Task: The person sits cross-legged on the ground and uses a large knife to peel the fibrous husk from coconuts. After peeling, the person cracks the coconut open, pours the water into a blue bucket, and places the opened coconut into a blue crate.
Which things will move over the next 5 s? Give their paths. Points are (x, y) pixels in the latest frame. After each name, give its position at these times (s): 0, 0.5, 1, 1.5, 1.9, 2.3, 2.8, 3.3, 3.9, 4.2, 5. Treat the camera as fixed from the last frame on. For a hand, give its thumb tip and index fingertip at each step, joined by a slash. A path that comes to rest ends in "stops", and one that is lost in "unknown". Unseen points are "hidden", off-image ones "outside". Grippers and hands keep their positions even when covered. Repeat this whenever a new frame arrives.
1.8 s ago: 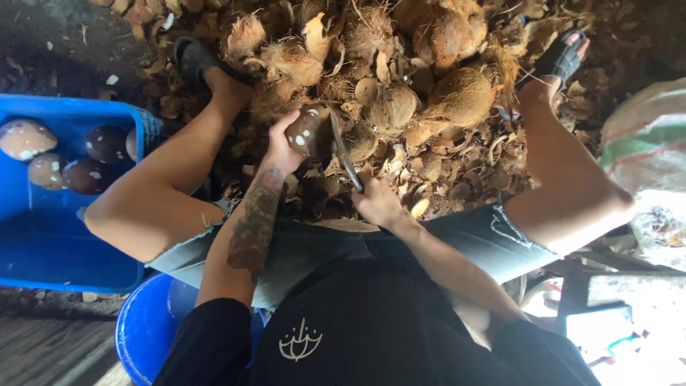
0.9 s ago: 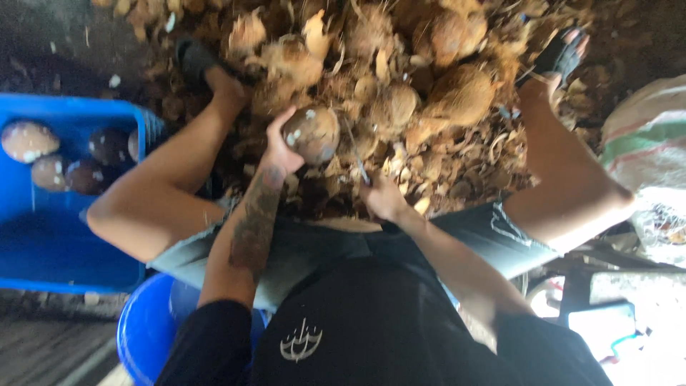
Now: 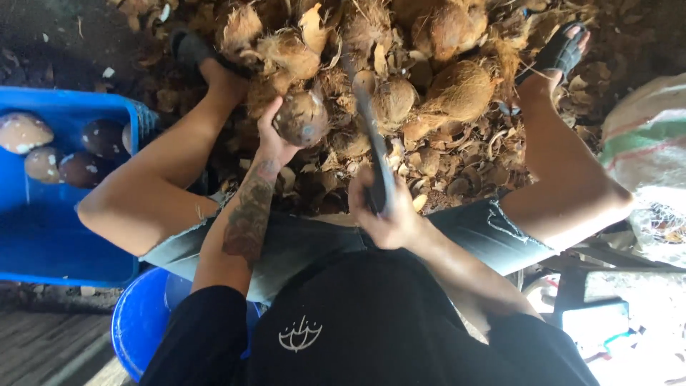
large curved knife: (374, 150) (370, 149) (351, 143) (353, 155) (342, 154) (348, 150) (350, 148) (417, 192) (369, 167) (374, 129) (376, 151)
left hand: (282, 94)/(298, 94) (280, 89)/(292, 86) (285, 87)/(299, 88) (289, 97)/(302, 99) (291, 97)/(306, 104) (276, 93)/(299, 90) (283, 96)/(300, 92) (301, 101)/(298, 101) (287, 96)/(297, 99) (277, 94)/(293, 91) (289, 101)/(299, 93)
right hand: (355, 201)/(350, 204) (360, 177)/(359, 183) (354, 185)/(355, 184) (351, 187)/(354, 190) (353, 196)/(356, 188) (340, 187)/(339, 190) (352, 194)/(349, 186) (355, 189)/(359, 183) (338, 191)/(333, 190) (366, 163)/(363, 176) (357, 212)/(361, 200)

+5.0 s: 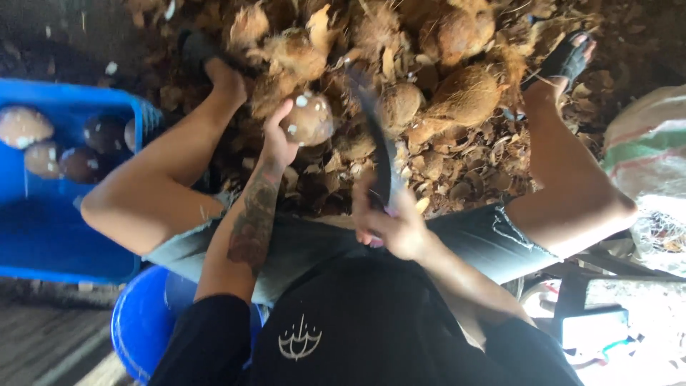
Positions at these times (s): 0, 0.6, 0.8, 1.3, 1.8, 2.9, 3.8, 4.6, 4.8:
large curved knife: (381, 155) (390, 139) (351, 160) (384, 134) (378, 140) hidden (342, 149) (413, 144) (461, 188)
left hand: (293, 102)/(302, 94) (291, 99)/(309, 107) (293, 96)/(310, 106) (279, 96)/(306, 96) (256, 99)/(298, 86) (292, 101)/(308, 100) (283, 97)/(293, 93) (284, 101)/(313, 97) (285, 101)/(304, 96)
right hand: (360, 215)/(364, 204) (374, 180)/(369, 178) (356, 186)/(356, 187) (348, 184)/(357, 185) (367, 179)/(363, 182) (352, 189)/(361, 185) (352, 191)/(351, 192) (385, 208)/(376, 207) (387, 222)/(387, 218)

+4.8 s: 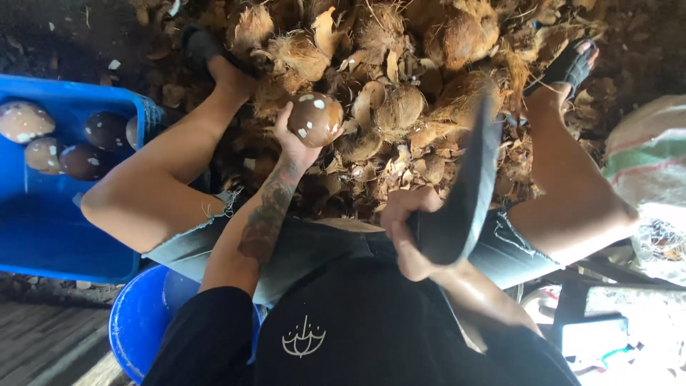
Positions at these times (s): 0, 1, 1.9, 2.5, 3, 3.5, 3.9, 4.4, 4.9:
large curved knife: (469, 193) (365, 139) (377, 132) (149, 267) (157, 334) outside (171, 345) (176, 351) (170, 308)
peeled brown coconut with white nicks: (316, 119) (319, 122) (312, 111) (194, 242) outside outside outside outside (97, 269)
left hand: (291, 101)/(310, 96) (300, 102)/(314, 106) (286, 86)/(311, 87) unknown
right hand: (394, 226)/(394, 221) (361, 185)/(366, 176) (371, 161)/(372, 158) (221, 307)/(220, 307) (216, 342)/(211, 343) outside (220, 341)/(224, 346) (226, 346)/(226, 352) (234, 328)/(225, 325)

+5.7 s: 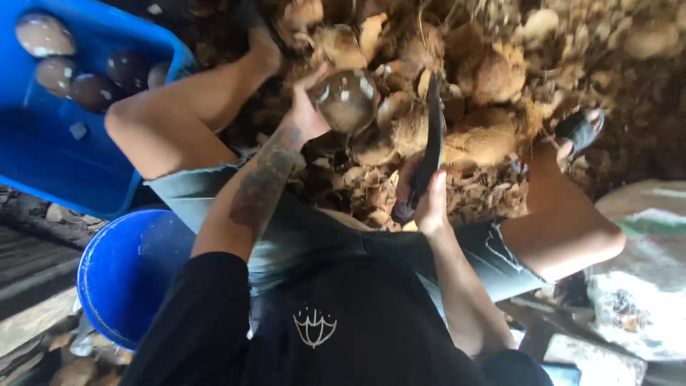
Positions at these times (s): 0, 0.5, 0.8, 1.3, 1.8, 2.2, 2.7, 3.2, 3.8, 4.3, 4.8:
large curved knife: (432, 145) (407, 169) (387, 145) (428, 176) (364, 147) (373, 140) (374, 144) (377, 143) (358, 169) (384, 143) (370, 140)
peeled brown coconut with white nicks: (346, 101) (338, 128) (345, 119) (326, 126) (335, 116) (341, 120) (344, 130) (347, 127) (346, 142) (346, 137) (338, 127)
left hand: (326, 68)/(353, 74) (326, 98)/(341, 114) (324, 90)/(355, 98) (309, 98)/(327, 105) (316, 95)/(336, 103) (323, 95)/(350, 109) (336, 102)/(348, 113) (335, 99)/(355, 109) (345, 113)/(350, 123) (345, 99)/(352, 112) (326, 99)/(343, 111)
right hand: (447, 177)/(403, 193) (402, 216)/(390, 188) (386, 161)/(373, 187) (409, 238)/(392, 210) (356, 182)/(366, 168) (371, 169)/(367, 177) (368, 173)/(370, 173) (373, 178)/(378, 167) (355, 206)/(367, 179) (384, 178)/(376, 169) (361, 159)/(363, 179)

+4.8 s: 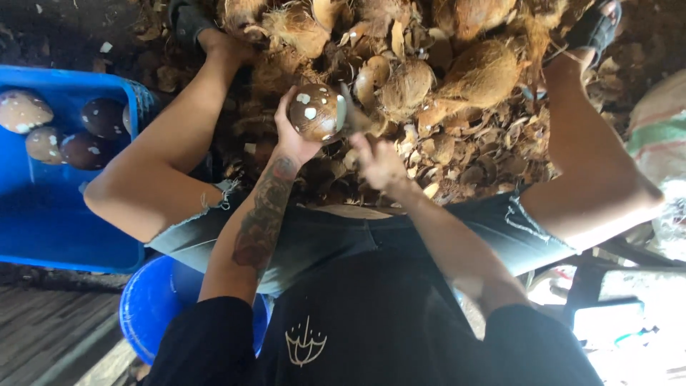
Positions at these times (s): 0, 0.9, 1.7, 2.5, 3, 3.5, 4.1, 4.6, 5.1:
large curved knife: (355, 116) hidden (420, 48) stops
peeled brown coconut with white nicks: (317, 112) (309, 114) (304, 104) (297, 96) (209, 77) (20, 128) (165, 183) (175, 186) hidden
small white coconut piece: hidden (385, 146) (385, 147) (286, 92) (164, 82) hidden hidden hidden hidden
left hand: (295, 87)/(319, 91) (285, 89)/(308, 91) (280, 86)/(303, 88) (276, 79)/(296, 69) (182, 62)/(201, 35) unknown
right hand: (349, 141)/(360, 158) (407, 32)/(441, 16) (388, 142)/(396, 140) (313, 80)/(320, 83) (232, 50)/(226, 18) (31, 97)/(28, 84) (172, 171)/(157, 170) (125, 159)/(112, 155) outside

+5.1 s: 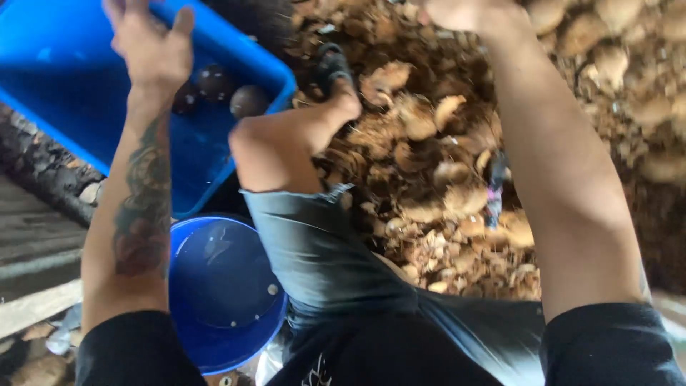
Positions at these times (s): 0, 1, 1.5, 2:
fibrous husked coconut: (414, 116) (403, 117) (452, 134) (465, 168)
left hand: (188, 9)/outside (397, 97)/(387, 106) (447, 109)/(455, 104) (470, 177)/(450, 144)
right hand: (432, 10)/(431, 26) (494, 200)/(498, 189) (477, 186)/(487, 158) (472, 184)/(486, 171)

